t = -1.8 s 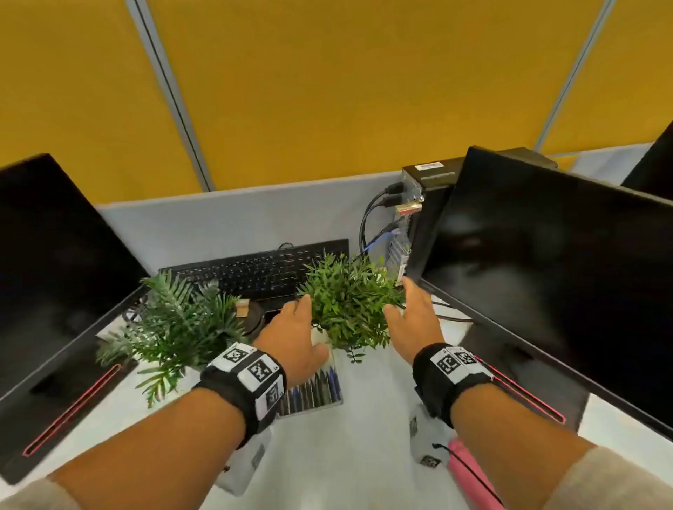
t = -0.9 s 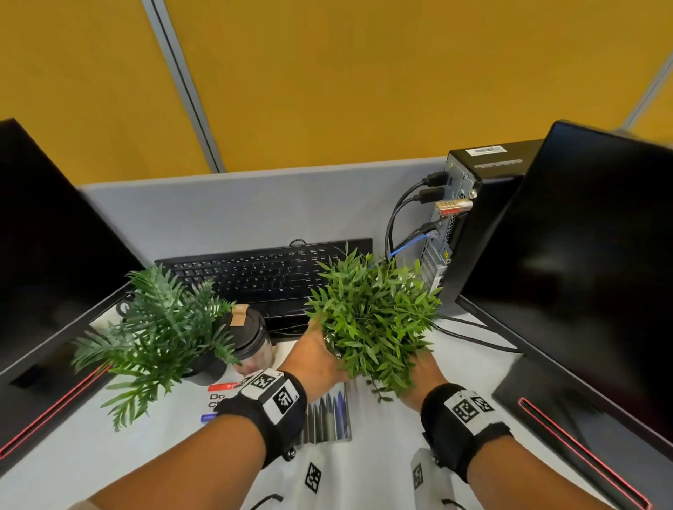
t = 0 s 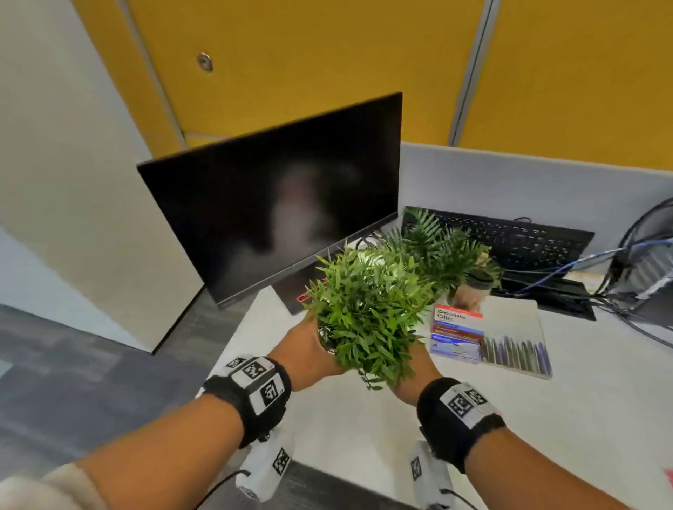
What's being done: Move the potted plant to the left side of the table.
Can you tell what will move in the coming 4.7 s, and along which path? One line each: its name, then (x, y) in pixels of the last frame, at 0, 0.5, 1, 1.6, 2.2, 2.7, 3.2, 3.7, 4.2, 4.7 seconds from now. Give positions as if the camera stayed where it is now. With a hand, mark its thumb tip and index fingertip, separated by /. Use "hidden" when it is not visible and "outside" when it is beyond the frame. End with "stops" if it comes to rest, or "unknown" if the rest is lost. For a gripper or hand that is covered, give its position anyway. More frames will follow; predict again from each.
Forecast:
bushy light-green potted plant: (368, 313) (326, 299) (328, 296) (328, 296) (328, 296) (328, 296) (328, 296) (328, 296) (328, 296) (333, 281)
coffee cup with black lid: (474, 288) (474, 288) (474, 288) (474, 288) (477, 278) (526, 275) (414, 359) (280, 364) (280, 335) (290, 322)
left hand: (364, 362)/(353, 317) (325, 338)/(319, 304) (291, 343)/(280, 292) (512, 325)/(506, 326) (496, 301)/(487, 284) (548, 311)/(547, 280) (412, 404)/(401, 348) (262, 410)/(265, 365) (269, 344)/(267, 334) (287, 319)/(283, 315)
right hand: (368, 347)/(360, 340) (353, 319)/(341, 329) (388, 346)/(375, 328) (537, 291)/(524, 283) (479, 288)/(484, 261) (515, 296)/(537, 250) (394, 390)/(409, 339) (253, 397)/(280, 341) (277, 370)/(286, 323) (347, 327)/(344, 314)

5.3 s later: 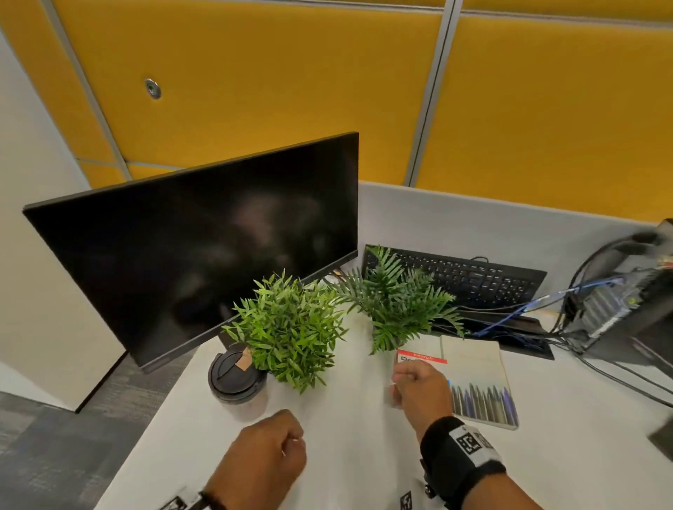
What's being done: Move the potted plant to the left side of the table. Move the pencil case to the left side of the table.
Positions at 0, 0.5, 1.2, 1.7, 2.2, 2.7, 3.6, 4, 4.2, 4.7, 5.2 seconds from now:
dark-green potted fern: (395, 300) (398, 296) (416, 308) (304, 361) (157, 430) (165, 412) (160, 415) stops
flat pencil case with pen pattern: (478, 381) (478, 381) (478, 381) (478, 381) (478, 381) (478, 381) (478, 381) (493, 368) (498, 369) (523, 365) (434, 433)
left hand: (298, 442)/(297, 446) (402, 339)/(388, 349) (410, 349)/(402, 353) unknown
right hand: (405, 385)/(393, 376) (414, 337)/(416, 322) (429, 352)/(443, 362) unknown

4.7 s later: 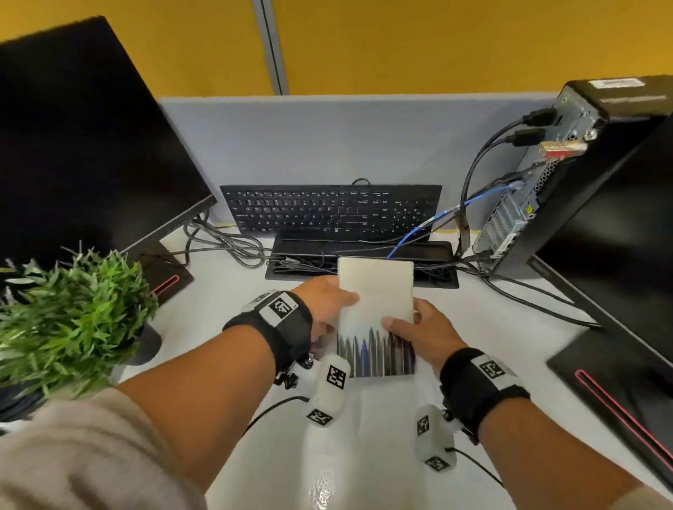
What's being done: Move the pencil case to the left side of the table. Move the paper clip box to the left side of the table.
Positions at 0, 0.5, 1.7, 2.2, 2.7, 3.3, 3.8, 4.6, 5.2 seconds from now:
flat pencil case with pen pattern: (375, 315) (192, 427) outside outside stops
red and white Double Clip box: (279, 329) (279, 329) (279, 329) (279, 329) (286, 328) (272, 317) (136, 439) (56, 474) (50, 470)
left hand: (358, 297)/(361, 298) (160, 483)/(155, 483) outside outside (266, 347)/(259, 316) (249, 336)/(244, 316) (92, 479)/(100, 438) outside/(7, 498) (99, 498)/(114, 458)
right hand: (385, 320)/(395, 307) (230, 411)/(223, 395) outside/(88, 509) (185, 444)/(181, 435) (305, 342)/(311, 302) (285, 334)/(289, 302) (140, 474)/(154, 429) (59, 505)/(85, 455) (137, 441)/(149, 414)

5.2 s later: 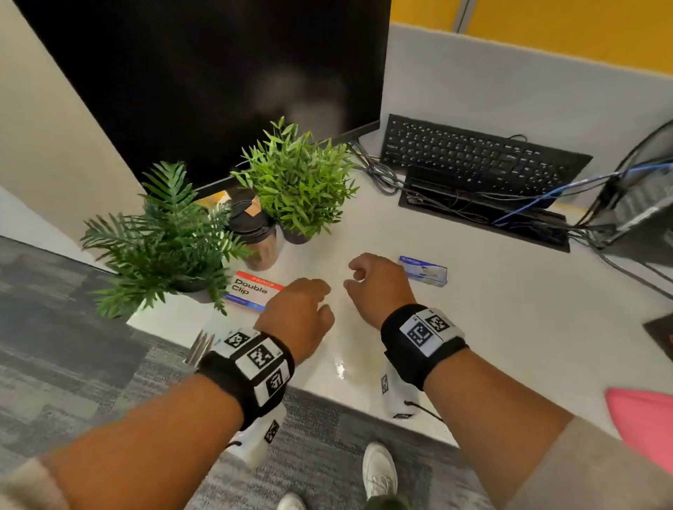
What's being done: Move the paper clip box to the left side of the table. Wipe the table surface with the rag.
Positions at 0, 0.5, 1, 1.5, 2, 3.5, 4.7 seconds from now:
small blue staple box: (423, 270) (421, 271) (422, 271) (396, 270) (242, 325) (267, 360) hidden
pink rag: (644, 426) (644, 426) (644, 426) (644, 426) (644, 426) (644, 426) (609, 367)
left hand: (327, 306)/(328, 287) (410, 276)/(406, 261) (407, 275)/(403, 260) (369, 272)/(368, 261) (215, 333)/(221, 317) (456, 360)/(460, 304) (549, 339)/(555, 314)
right hand: (347, 279)/(350, 266) (444, 282)/(440, 267) (445, 282)/(444, 273) (412, 284)/(414, 274) (263, 340)/(270, 325) (472, 355)/(481, 321) (625, 367)/(614, 342)

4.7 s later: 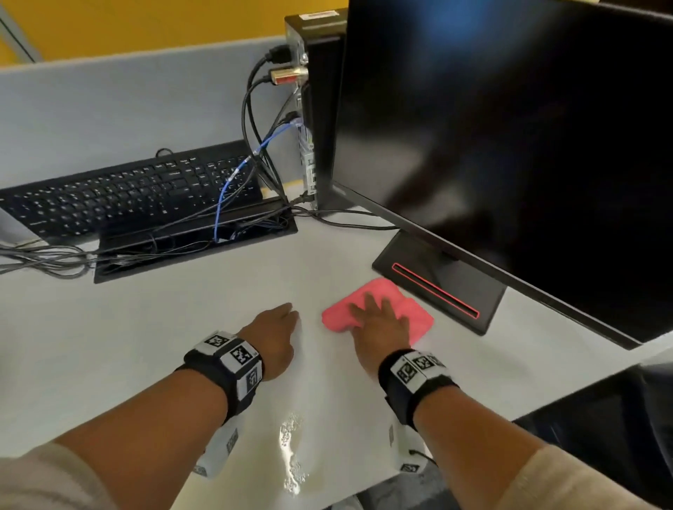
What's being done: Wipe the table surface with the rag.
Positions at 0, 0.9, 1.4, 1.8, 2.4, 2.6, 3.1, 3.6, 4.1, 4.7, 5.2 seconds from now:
pink rag: (377, 311) (341, 279) (340, 320) (313, 296) (304, 219) (320, 267) (330, 378) (309, 286) (307, 280) (312, 272) (284, 405)
left hand: (287, 343)/(292, 308) (242, 358)/(253, 317) (221, 356)/(248, 318) (227, 355)/(249, 315) (225, 355)/(249, 316) (228, 357)/(249, 316) (220, 357)/(248, 316) (222, 355)/(248, 312) (221, 358)/(247, 314) (220, 355)/(244, 316) (180, 363)/(201, 323)
right hand: (357, 325)/(347, 303) (318, 291)/(307, 284) (333, 292)/(326, 306) (297, 301)/(308, 291) (317, 229)/(313, 219) (322, 289)/(298, 266) (328, 380)/(318, 381) (321, 310)/(308, 303) (305, 269)/(315, 270) (301, 294)/(285, 270) (284, 411)/(273, 419)

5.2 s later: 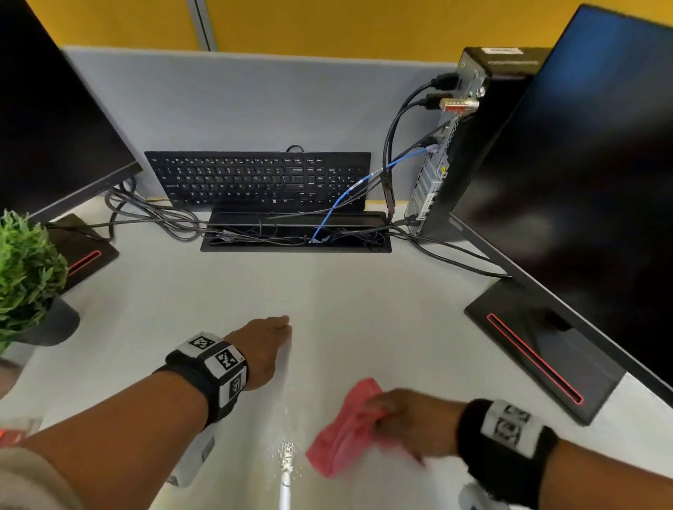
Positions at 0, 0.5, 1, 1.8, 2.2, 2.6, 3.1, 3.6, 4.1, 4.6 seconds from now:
pink rag: (352, 428) (345, 278) (318, 453) (274, 310) (283, 373) (239, 335) (316, 346) (240, 285) (266, 433) (236, 278)
left hand: (266, 352)/(289, 318) (252, 351)/(268, 311) (220, 375)/(241, 331) (205, 350)/(235, 330) (185, 351)/(211, 328) (163, 345)/(197, 319) (171, 345)/(202, 311) (164, 343)/(198, 320) (159, 346)/(184, 325) (156, 346)/(183, 327)
right hand: (369, 441)/(355, 445) (321, 301)/(316, 294) (330, 471)/(311, 466) (255, 332)/(250, 308) (274, 357)/(281, 369) (220, 353)/(228, 353) (313, 318)/(313, 328) (220, 300)/(210, 288) (255, 432)/(267, 431) (217, 297)/(215, 296)

